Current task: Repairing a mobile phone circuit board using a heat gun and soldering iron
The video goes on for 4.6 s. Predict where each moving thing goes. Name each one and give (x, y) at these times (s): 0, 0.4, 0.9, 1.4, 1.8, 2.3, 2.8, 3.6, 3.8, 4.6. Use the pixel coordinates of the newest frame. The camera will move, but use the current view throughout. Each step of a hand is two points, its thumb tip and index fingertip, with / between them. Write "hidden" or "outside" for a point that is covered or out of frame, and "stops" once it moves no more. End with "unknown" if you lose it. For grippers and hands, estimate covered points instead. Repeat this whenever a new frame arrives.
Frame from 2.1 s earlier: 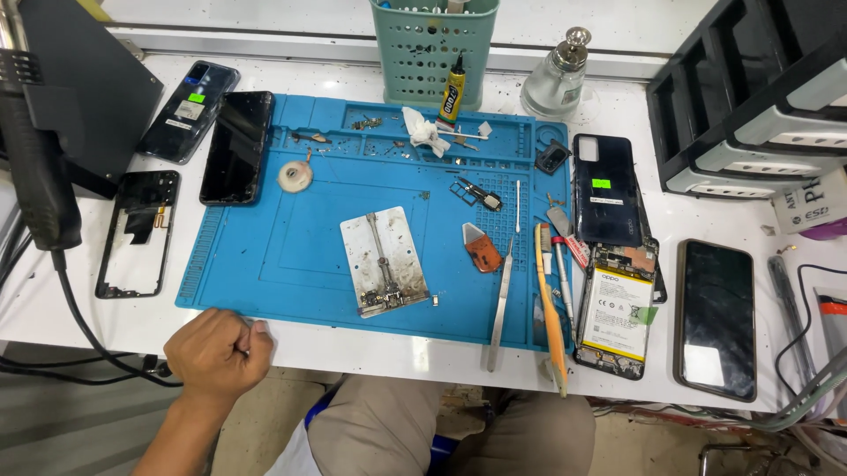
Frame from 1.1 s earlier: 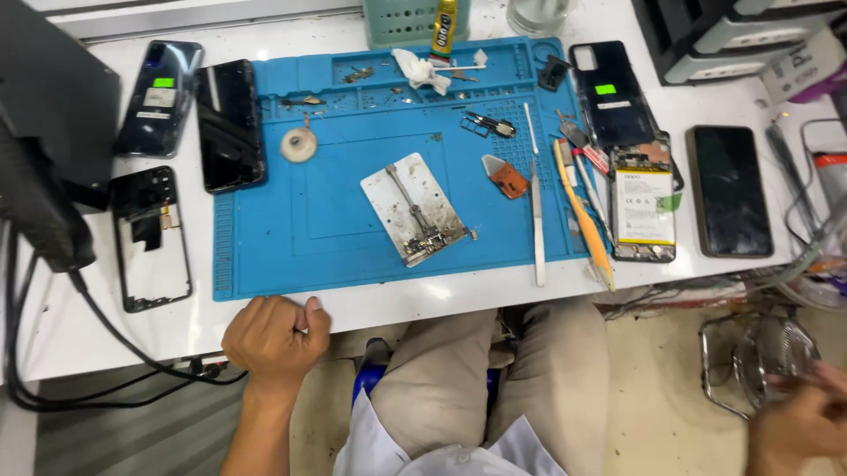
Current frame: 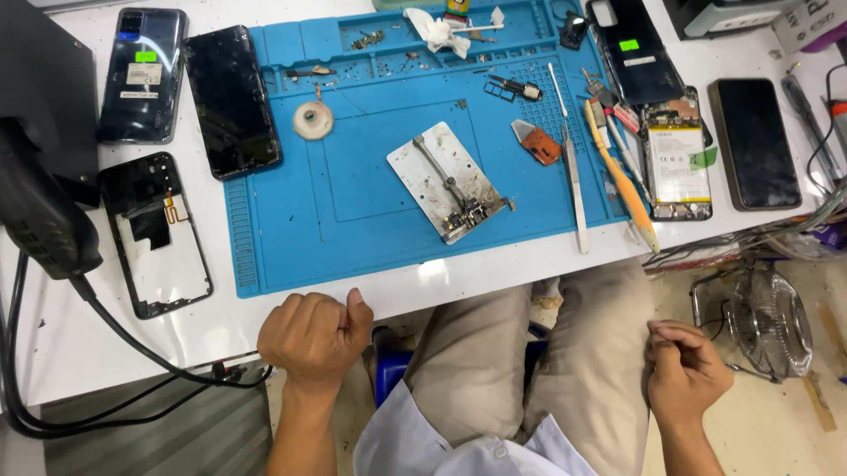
tiny metal connector part: (512, 205) (512, 205) (512, 205) (512, 205) (512, 205) hidden hidden (517, 176) (513, 171) (474, 199)
left hand: (351, 292)/(337, 334) (353, 288)/(338, 334) (350, 286)/(338, 328) (379, 263)/(354, 309) (374, 164)/(350, 204) (518, 218)/(497, 203) (504, 215)/(493, 218) (509, 166)/(523, 171) (505, 162)/(519, 168) (474, 206)/(482, 190)
right hand: (665, 335)/(663, 338) (667, 336)/(663, 338) (606, 308)/(599, 306) (609, 293)/(600, 289) (603, 297)/(597, 292) (594, 301)/(587, 294) stops

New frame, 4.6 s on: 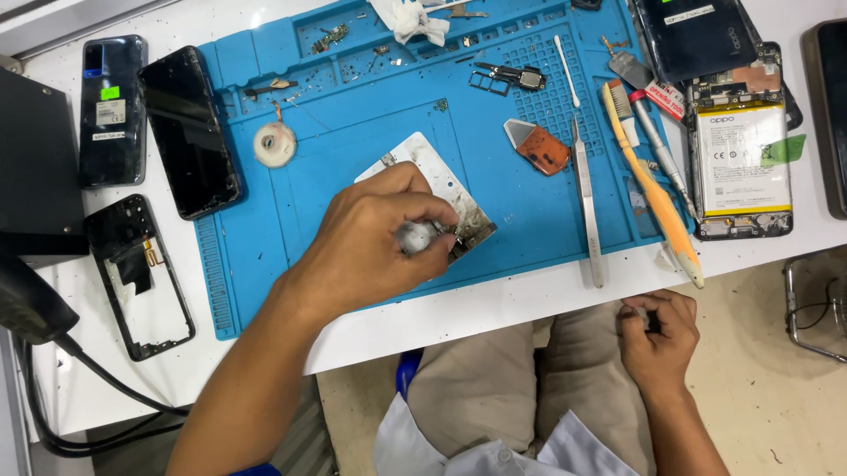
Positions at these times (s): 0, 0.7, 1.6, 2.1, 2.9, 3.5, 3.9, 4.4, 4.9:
left hand: (450, 240)/(459, 220) (440, 249)/(456, 237) (436, 250)/(457, 242) (440, 245)/(436, 258) (434, 240)/(439, 237) (447, 252)/(445, 251) (454, 246)/(432, 265) (429, 241)/(433, 280) (452, 245)/(447, 259)

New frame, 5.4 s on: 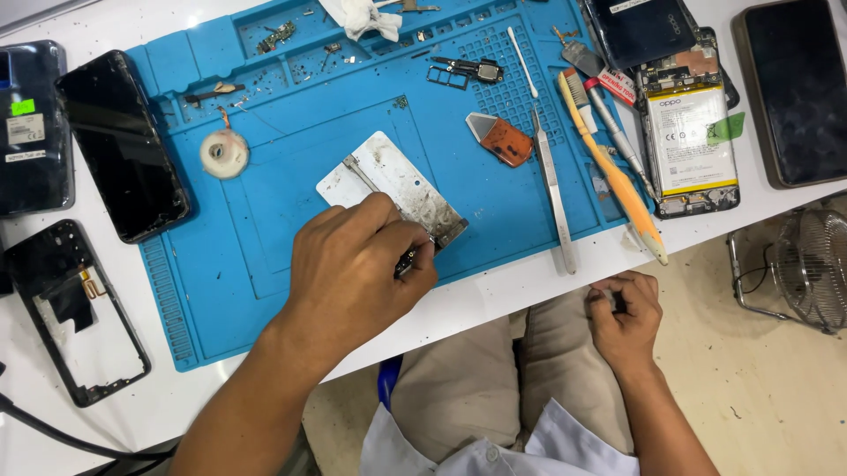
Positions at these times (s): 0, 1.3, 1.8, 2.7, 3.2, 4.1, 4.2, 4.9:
left hand: (421, 239)/(420, 244) (425, 246)/(428, 240) (426, 244)/(429, 242) (428, 244)/(427, 239) (391, 235)/(428, 232) (400, 250)/(404, 256) (417, 255)/(409, 255) (423, 246)/(416, 242)

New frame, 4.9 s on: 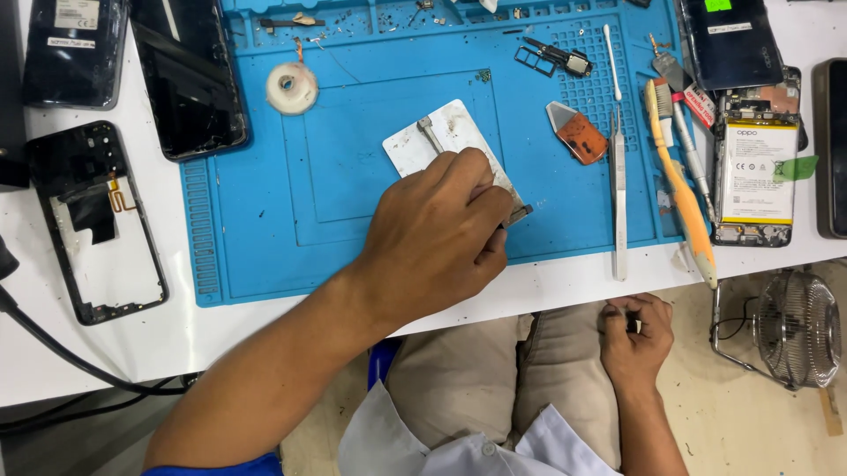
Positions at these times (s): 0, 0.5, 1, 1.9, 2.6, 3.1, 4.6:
left hand: (491, 224)/(488, 217) (486, 221)/(482, 223) (485, 221)/(479, 225) (490, 222)/(483, 222) (491, 229)/(489, 221) (524, 216)/(492, 229) (482, 170)/(456, 199)
right hand: (619, 312)/(612, 304) (619, 312)/(613, 307) (619, 313)/(613, 306) (619, 312)/(611, 306) (613, 311)/(608, 307) (607, 308)/(600, 301) (541, 254)/(553, 219)

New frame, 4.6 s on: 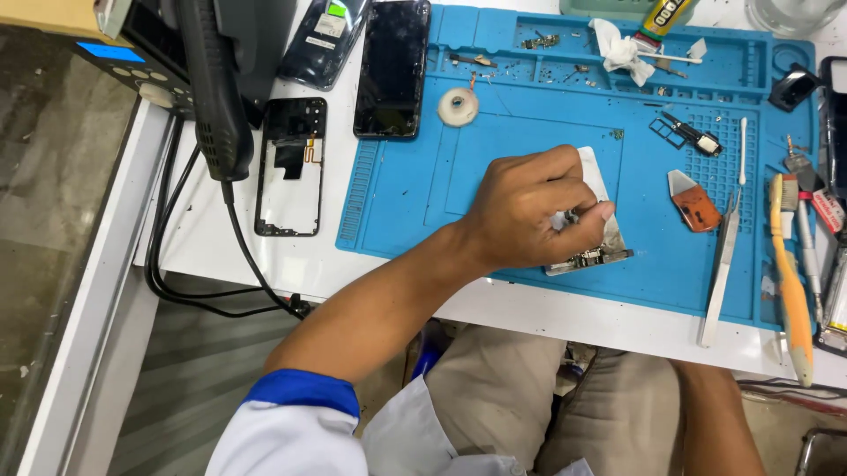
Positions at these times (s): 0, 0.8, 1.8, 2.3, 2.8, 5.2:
black hot air gun: (212, 73) (212, 73) (201, 50) (262, 73) (365, 113) (624, 119)
long metal tweezers: (723, 268) (723, 268) (721, 260) (767, 309) hidden (739, 332)
left hand: (609, 199)/(575, 219) (520, 130)/(546, 121) (196, 143)/(231, 128) unknown
right hand: (613, 317)/(633, 289) (605, 385)/(624, 337) (702, 322)/(721, 314) (824, 363)/(829, 356) unknown

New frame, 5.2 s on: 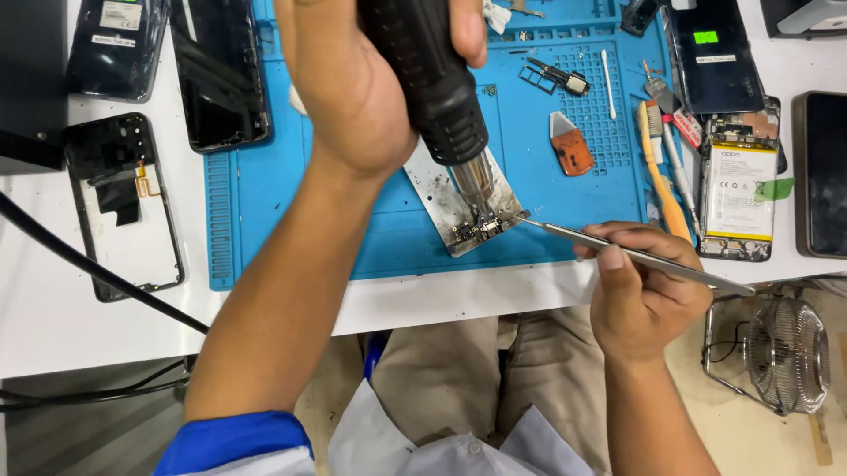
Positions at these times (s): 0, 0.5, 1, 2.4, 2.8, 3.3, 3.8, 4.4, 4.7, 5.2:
black hot air gun: (421, 59) (445, 105) (448, 109) (461, 110) stops
long metal tweezers: (638, 257) (607, 280) (596, 280) (586, 283) stops
left hand: outside/(456, 33) (389, 31)/(466, 39) (410, 34)/(470, 49) (429, 44)/(473, 63) (431, 46)/(480, 67) (431, 47)/(479, 67) (429, 46)/(477, 67) (431, 50)/(484, 71) stops
right hand: (613, 247)/(620, 240) (579, 267)/(594, 264) (570, 269)/(585, 267) (566, 271)/(583, 270) (565, 270)/(581, 271) stops

